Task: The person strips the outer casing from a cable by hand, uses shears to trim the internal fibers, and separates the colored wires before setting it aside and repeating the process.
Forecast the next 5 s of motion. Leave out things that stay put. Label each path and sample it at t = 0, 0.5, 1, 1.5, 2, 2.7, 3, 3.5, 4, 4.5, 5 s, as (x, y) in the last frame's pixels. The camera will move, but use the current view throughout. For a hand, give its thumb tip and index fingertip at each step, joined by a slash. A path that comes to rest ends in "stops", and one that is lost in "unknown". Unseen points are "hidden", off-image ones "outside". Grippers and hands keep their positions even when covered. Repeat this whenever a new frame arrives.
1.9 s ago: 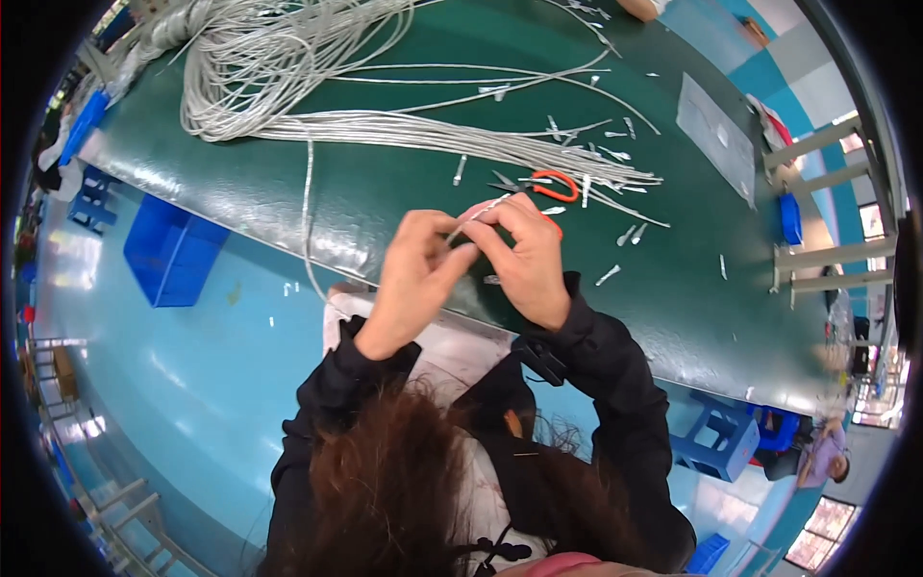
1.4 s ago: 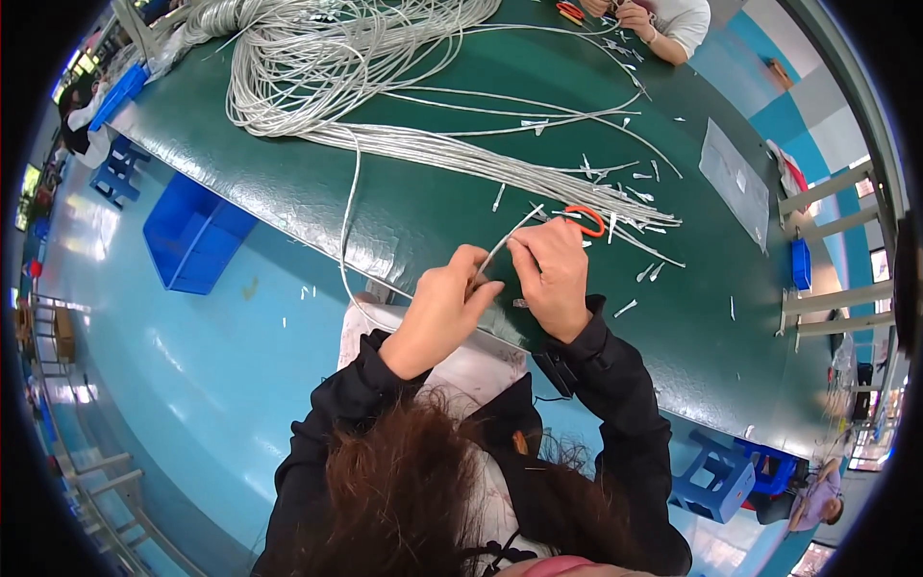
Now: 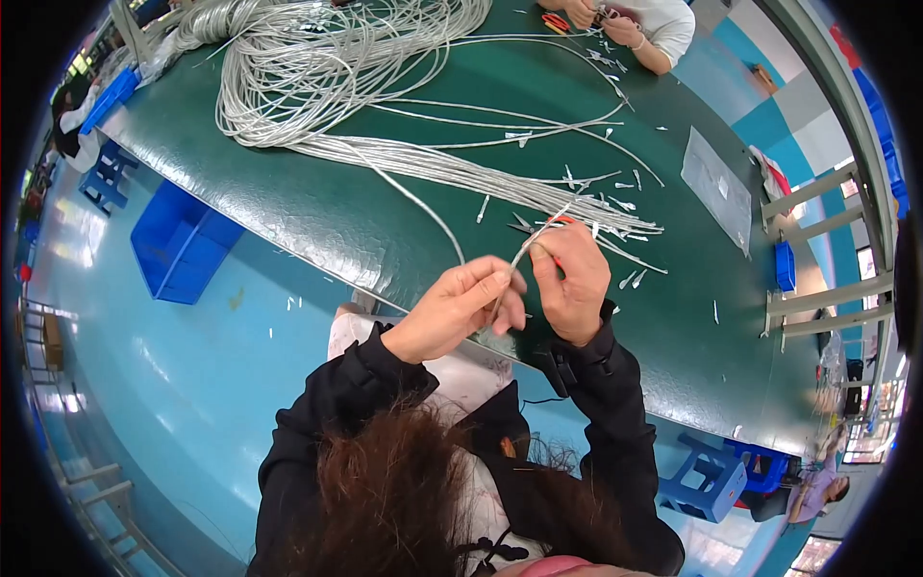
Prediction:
silver braided cable: (450, 237) (447, 216) (444, 202) (496, 228) (537, 204) (518, 242) (490, 222) (528, 203) (543, 197) (543, 195) (529, 206)
left hand: (508, 266)/(517, 292) (462, 237)/(478, 258) (447, 241)/(465, 262) (429, 262)/(440, 263) (421, 251)/(426, 267) (429, 272)/(425, 274) (405, 267)/(417, 269) (425, 263)/(435, 266) (441, 260)/(450, 257) (442, 269)/(453, 265) (437, 271)/(445, 265)
right hand: (537, 250)/(537, 245) (519, 255)/(514, 246) (471, 250)/(456, 244) (453, 287)/(445, 287) (462, 283)/(454, 267) (473, 279)/(469, 275) (454, 274)/(450, 273) (466, 276)/(463, 269) (475, 272)/(466, 262) stops

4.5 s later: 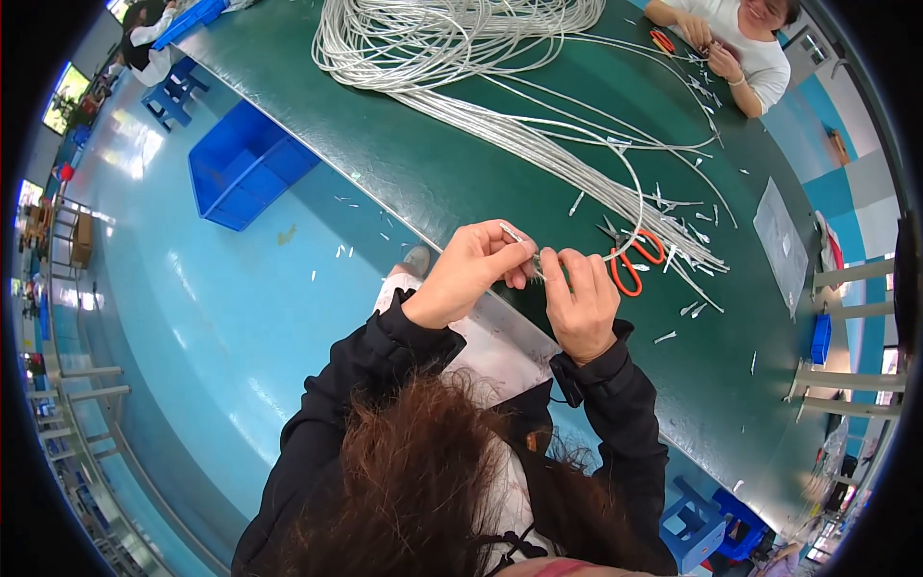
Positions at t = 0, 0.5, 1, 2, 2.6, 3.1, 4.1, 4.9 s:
silver braided cable: (640, 205) (625, 211) (605, 220) (603, 215) (591, 242) (601, 220) (588, 231) (592, 214)
orange-handled shears: (629, 252) (629, 252) (629, 252) (629, 252) (629, 252) (629, 252) (644, 251) (582, 279)
left hand: (528, 251)/(538, 250) (525, 252)/(533, 248) (526, 250)/(530, 245) (537, 253)/(541, 244) (544, 259)/(551, 248) (559, 260)/(561, 254) (527, 224)/(531, 220) (549, 243)/(554, 237)
right hand: (557, 271)/(550, 249) (555, 265)/(551, 249) (545, 270)/(547, 263) (550, 264)/(556, 251) (601, 234)/(598, 228) (578, 253)/(579, 251) (635, 261)/(645, 238) (569, 279)/(581, 262)

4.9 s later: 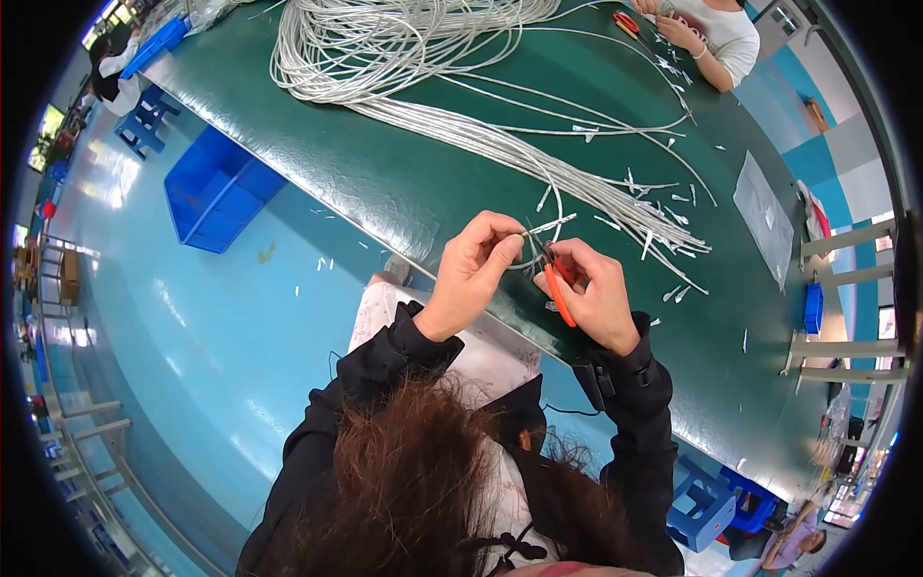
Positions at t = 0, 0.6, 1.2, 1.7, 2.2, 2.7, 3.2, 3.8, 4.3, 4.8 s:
silver braided cable: (560, 209) (560, 209) (559, 209) (550, 210) (556, 210) (554, 215) (544, 213) (553, 209) (567, 227) (574, 232)
orange-handled shears: (554, 277) (552, 281) (555, 279) (582, 253) (597, 245) stops
left hand: (517, 243)/(522, 237) (519, 247)/(524, 244) (519, 247)/(526, 245) (515, 252)/(524, 243) (538, 268)/(543, 261) (542, 282)/(548, 282) (539, 282)/(548, 280) (518, 260)/(527, 248) (490, 268)/(494, 271) (487, 275)/(489, 271)
right hand: (542, 276)/(553, 259) (538, 282)/(549, 266) (544, 278)/(554, 258) (590, 254)/(599, 239) (559, 265)/(555, 258) (563, 272)/(558, 259) (569, 287)/(564, 275) (532, 275)/(521, 260) (517, 293)/(517, 287) (515, 291)/(518, 283)

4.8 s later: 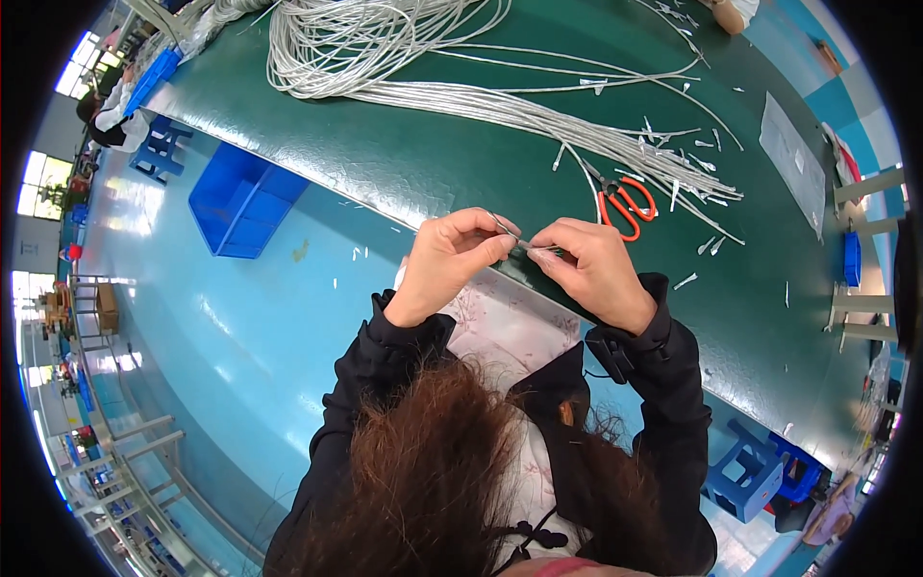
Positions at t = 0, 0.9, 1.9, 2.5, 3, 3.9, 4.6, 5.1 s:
silver braided cable: (591, 188) (600, 207) (588, 200) (578, 197) (548, 187) (523, 180) (572, 174) (578, 169)
left hand: (506, 242)/(508, 238) (502, 232)/(503, 226) (500, 263)/(503, 244) (485, 278)/(484, 279) (489, 242)/(497, 244) (510, 245)/(510, 231) (493, 355)/(493, 356) (476, 276)/(470, 273)
right hand: (537, 256)/(540, 247) (540, 260)/(535, 238) (524, 265)/(523, 254) (525, 291)/(516, 279) (529, 267)/(516, 272) (543, 246)/(528, 269) (543, 354)/(531, 340) (515, 252)/(525, 248)

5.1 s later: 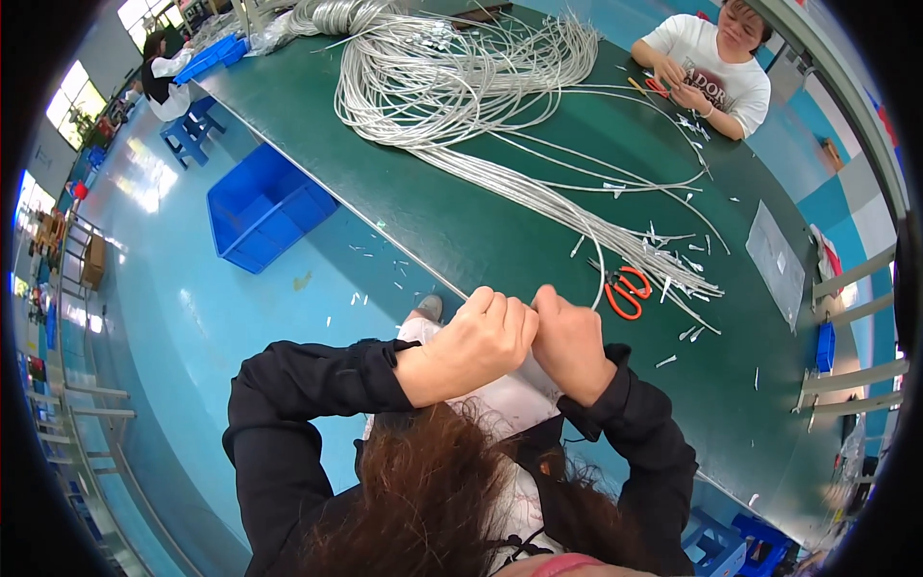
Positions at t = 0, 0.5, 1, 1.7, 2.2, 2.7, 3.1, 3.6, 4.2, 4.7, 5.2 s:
silver braided cable: (600, 260) (551, 227) (614, 245) hidden hidden hidden hidden hidden hidden hidden hidden
silver braided cable: hidden hidden hidden hidden hidden (429, 75) (440, 102) (446, 104) (608, 187) (506, 267) (465, 268)
left hand: (504, 332)/(501, 329) (515, 256)/(517, 264) (493, 314)/(494, 321) (521, 199)/(522, 195) (510, 171)/(512, 170) (468, 61)/(467, 67) (465, 96)/(465, 89) (477, 139)/(477, 132) (632, 190)/(625, 184) (613, 305)/(612, 301) (584, 321)/(590, 304)
right hand: (534, 320)/(544, 318) (520, 266)/(515, 262) (625, 226)/(619, 213) (626, 288)/(620, 288) (606, 303)/(608, 297) (609, 304)/(610, 301) (612, 303)/(612, 299) (609, 300)/(611, 297) (611, 301)/(609, 298) (648, 297)/(635, 289) (605, 311)/(591, 327)

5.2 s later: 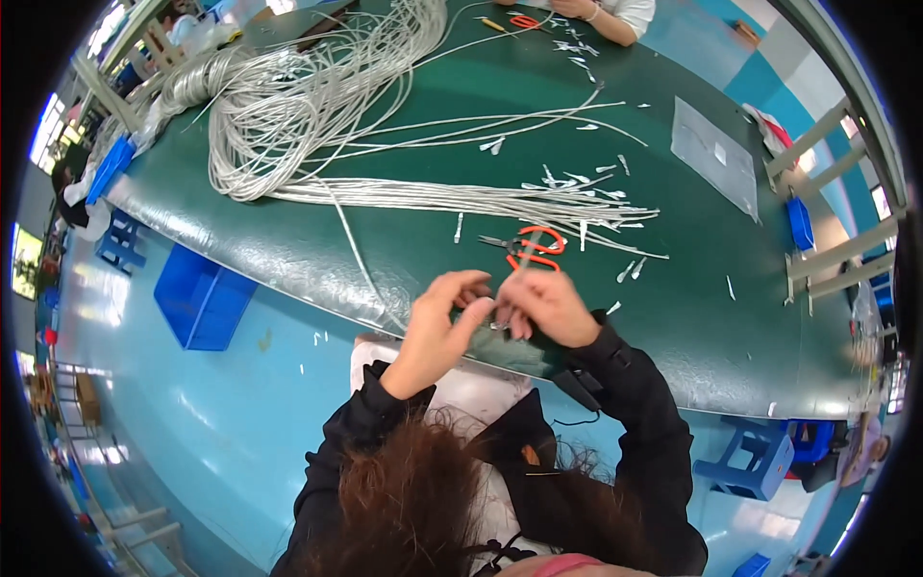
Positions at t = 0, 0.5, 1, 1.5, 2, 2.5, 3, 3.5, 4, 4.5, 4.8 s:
silver braided cable: (372, 286) (374, 300) (403, 333) (418, 332) (481, 132) (481, 132) (481, 132) hidden hidden hidden hidden
bunch of silver cables: (469, 196) (469, 196) (469, 196) (469, 196) (469, 196) (469, 196) (402, 190) (448, 153) (470, 120) stops
left hand: (487, 305)/(488, 285) (487, 286)/(493, 281) (343, 237)/(342, 221) (348, 224)/(349, 199) (351, 225)/(340, 203) (334, 224)/(331, 196) (334, 222)/(334, 203) (334, 224)/(333, 208) (343, 222)/(339, 202) (340, 221)/(350, 185) (350, 222)/(361, 193)
right hand: (509, 285)/(502, 307) (493, 307)/(487, 319) (524, 268)/(510, 281) (553, 267)/(533, 284) (706, 140)/(693, 128) (443, 167)/(438, 166) (351, 188)/(341, 182) (395, 166)/(386, 154) (561, 145)/(563, 136) (451, 198)/(456, 171) (475, 241)/(475, 211)

